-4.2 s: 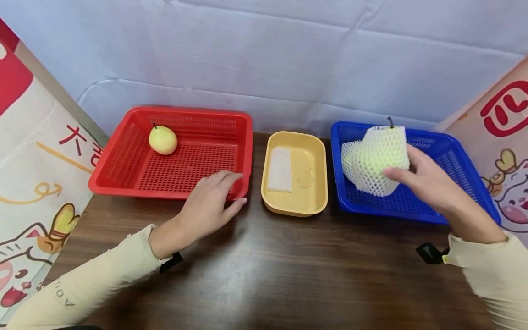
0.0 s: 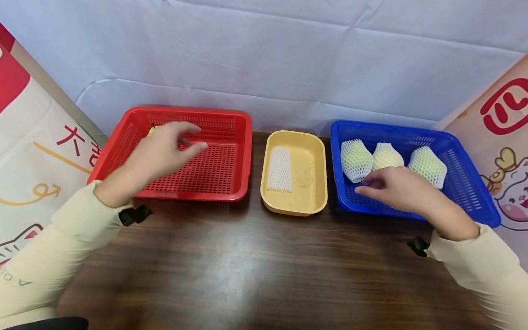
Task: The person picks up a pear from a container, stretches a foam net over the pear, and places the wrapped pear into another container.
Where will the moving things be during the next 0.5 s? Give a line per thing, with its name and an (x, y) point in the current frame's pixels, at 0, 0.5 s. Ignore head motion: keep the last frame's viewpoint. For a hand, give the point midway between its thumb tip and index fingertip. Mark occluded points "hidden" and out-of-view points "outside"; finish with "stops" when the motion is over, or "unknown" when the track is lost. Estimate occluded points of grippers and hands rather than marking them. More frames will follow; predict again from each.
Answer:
left hand: (210, 140) (156, 95)
right hand: (365, 189) (357, 210)

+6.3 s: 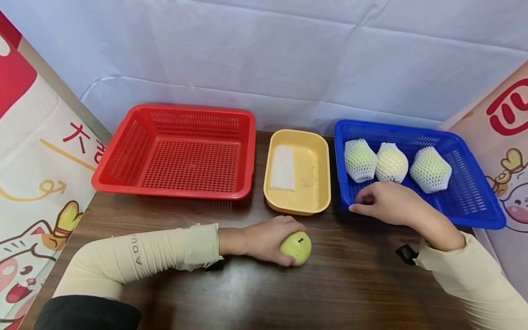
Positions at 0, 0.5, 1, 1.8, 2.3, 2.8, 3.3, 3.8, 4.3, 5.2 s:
white foam net sleeve: (283, 168) (283, 168) (283, 168) (283, 168) (283, 168) (282, 156) (282, 146) (280, 146) (293, 159) (316, 162)
left hand: (308, 247) (308, 245) (309, 205) (315, 157) (298, 181) (285, 174) (287, 170) (295, 167) (300, 158) (312, 167)
right hand: (359, 211) (358, 211) (358, 211) (356, 211) (356, 211) (356, 211) (356, 211) (356, 211) (357, 211) (339, 180)

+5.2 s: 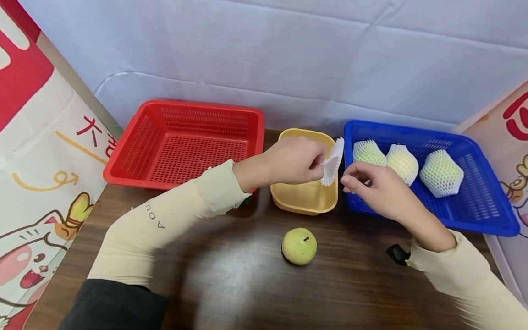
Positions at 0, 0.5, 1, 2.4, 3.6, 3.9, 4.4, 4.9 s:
white foam net sleeve: (332, 162) (327, 160) (332, 162) (323, 178) (304, 238) (308, 241) (303, 240) (303, 239)
left hand: (320, 167) (323, 175) (326, 167) (307, 191) (291, 241) (291, 242) (286, 241) (289, 246)
right hand: (347, 181) (342, 180) (341, 180) (346, 201) (329, 242) (331, 247) (328, 246) (325, 254)

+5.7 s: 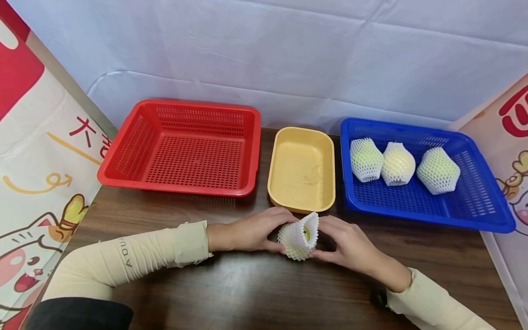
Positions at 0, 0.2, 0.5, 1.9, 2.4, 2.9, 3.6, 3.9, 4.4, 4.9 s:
yellow-green pear: (296, 241) (296, 241) (296, 241) (295, 241) (296, 241) (296, 241) (301, 235) (303, 230) (308, 224) (317, 222)
white foam net sleeve: (299, 237) (298, 237) (297, 238) (295, 240) (296, 240) (295, 240) (301, 233) (303, 228) (308, 222) (317, 219)
left hand: (300, 237) (298, 237) (296, 240) (299, 243) (300, 240) (299, 242) (303, 236) (304, 232) (304, 218) (289, 217)
right hand: (313, 239) (314, 241) (314, 242) (311, 246) (308, 241) (305, 242) (309, 233) (310, 228) (316, 218) (326, 214)

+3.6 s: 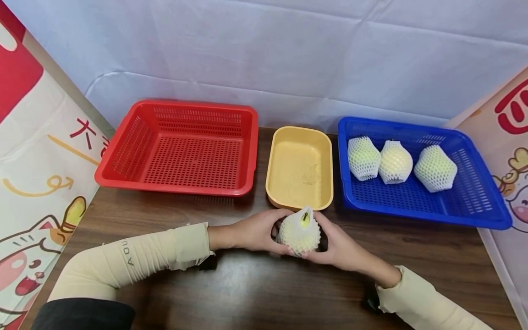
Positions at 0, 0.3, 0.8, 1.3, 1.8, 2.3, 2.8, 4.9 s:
yellow-green pear: (299, 234) (302, 229) (307, 223) (315, 221) (344, 205) (382, 175) (396, 168) hidden
white foam net sleeve: (299, 232) (302, 227) (307, 221) (315, 218) (344, 202) (382, 172) (394, 167) hidden
left hand: (301, 235) (303, 231) (302, 217) (287, 216) (259, 182) (251, 188) (252, 190) (250, 194)
right hand: (307, 232) (309, 227) (314, 217) (324, 213) (352, 200) (388, 172) (399, 170) unknown

